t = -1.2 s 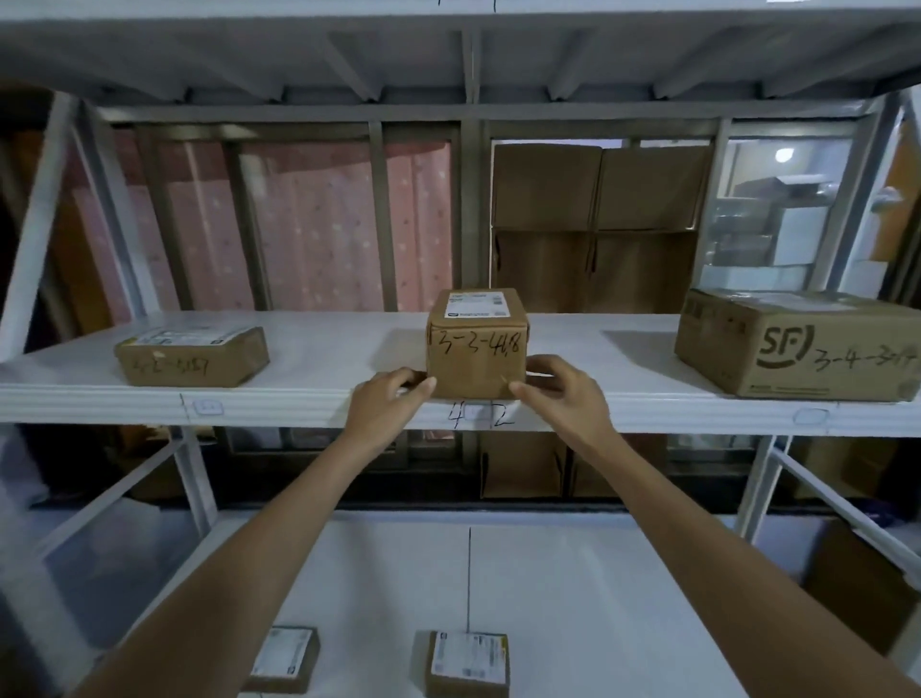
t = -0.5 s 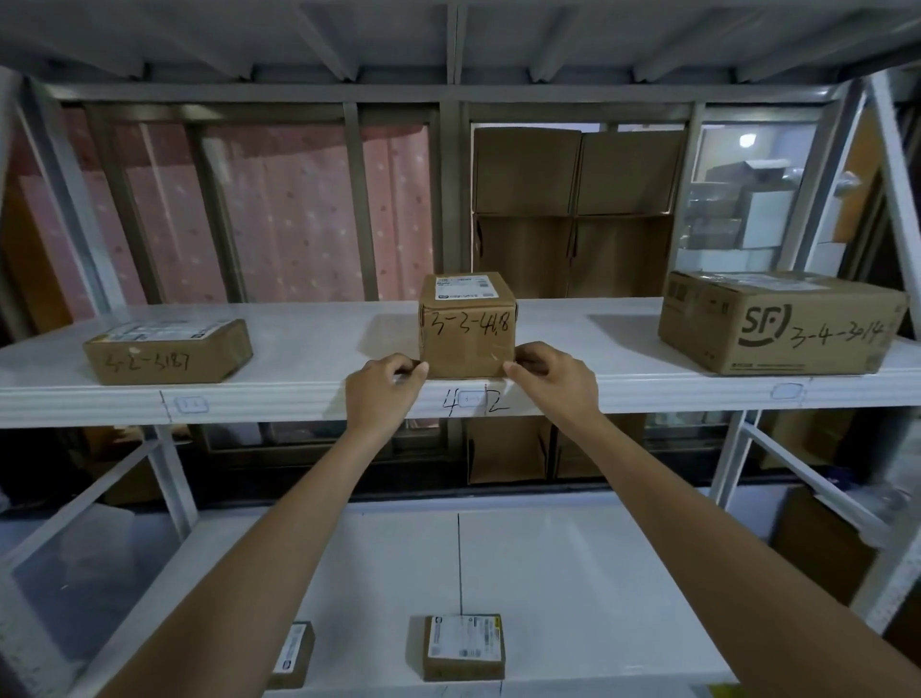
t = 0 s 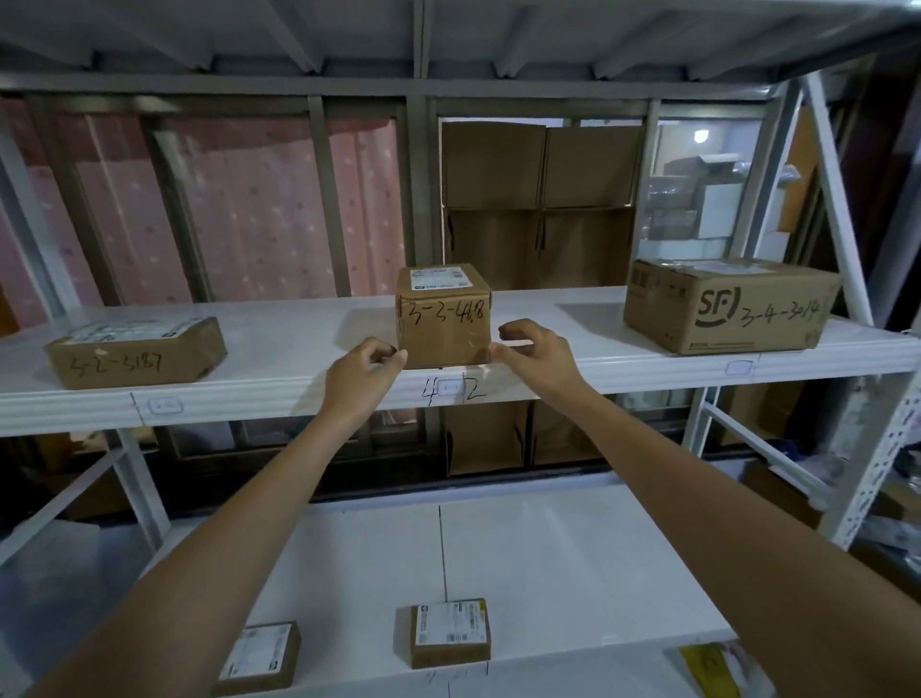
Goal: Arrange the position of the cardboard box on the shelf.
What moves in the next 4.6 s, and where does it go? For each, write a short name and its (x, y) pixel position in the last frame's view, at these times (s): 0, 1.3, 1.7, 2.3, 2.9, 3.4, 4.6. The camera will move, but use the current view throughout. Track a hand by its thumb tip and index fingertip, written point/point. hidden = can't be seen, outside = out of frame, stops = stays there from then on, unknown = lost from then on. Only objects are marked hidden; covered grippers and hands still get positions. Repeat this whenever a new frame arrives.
left hand: (402, 352)/(397, 357) (693, 338)/(657, 320) (687, 337)/(655, 320) (683, 335)/(652, 320) (687, 357)/(665, 332) (609, 449)/(600, 430) (414, 634)/(399, 635)
right hand: (490, 344)/(499, 333) (807, 331)/(808, 294) (797, 326)/(795, 292) (792, 321)/(787, 293) (787, 340)/(789, 311) (765, 456)/(784, 422) (486, 624)/(495, 603)

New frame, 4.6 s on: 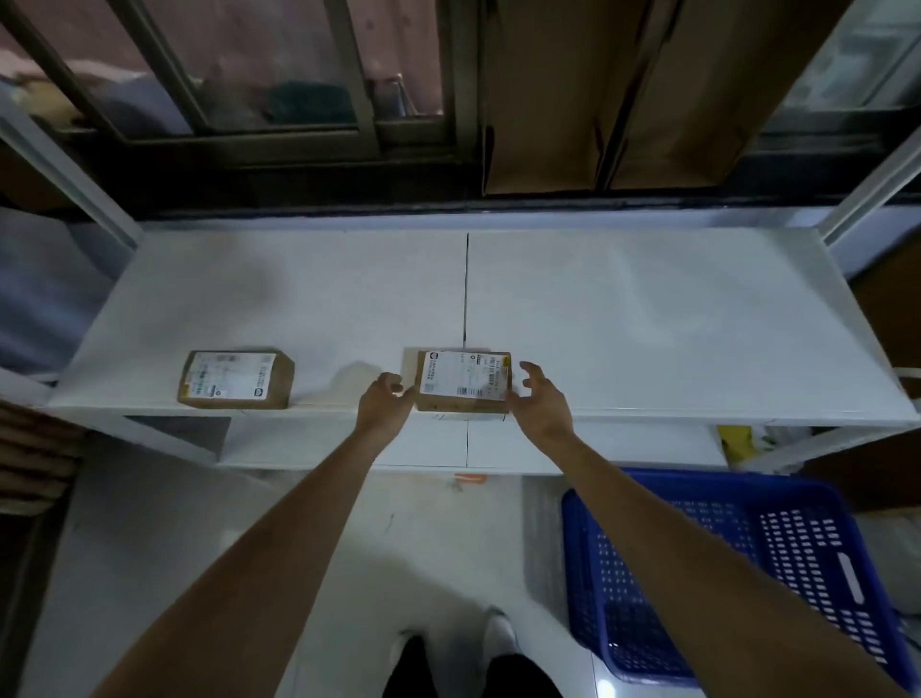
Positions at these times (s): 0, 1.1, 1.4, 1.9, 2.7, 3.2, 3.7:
left hand: (415, 385)/(400, 381) (420, 385)/(419, 378) (415, 381)/(403, 373) (271, 340)/(266, 336) (174, 372)/(169, 369) (200, 385)/(204, 376) (199, 383)/(204, 376)
right hand: (507, 387)/(522, 362) (511, 387)/(509, 363) (510, 383)/(525, 358) (395, 338)/(415, 303) (269, 367)/(289, 341) (265, 385)/(280, 346) (264, 384)/(280, 346)

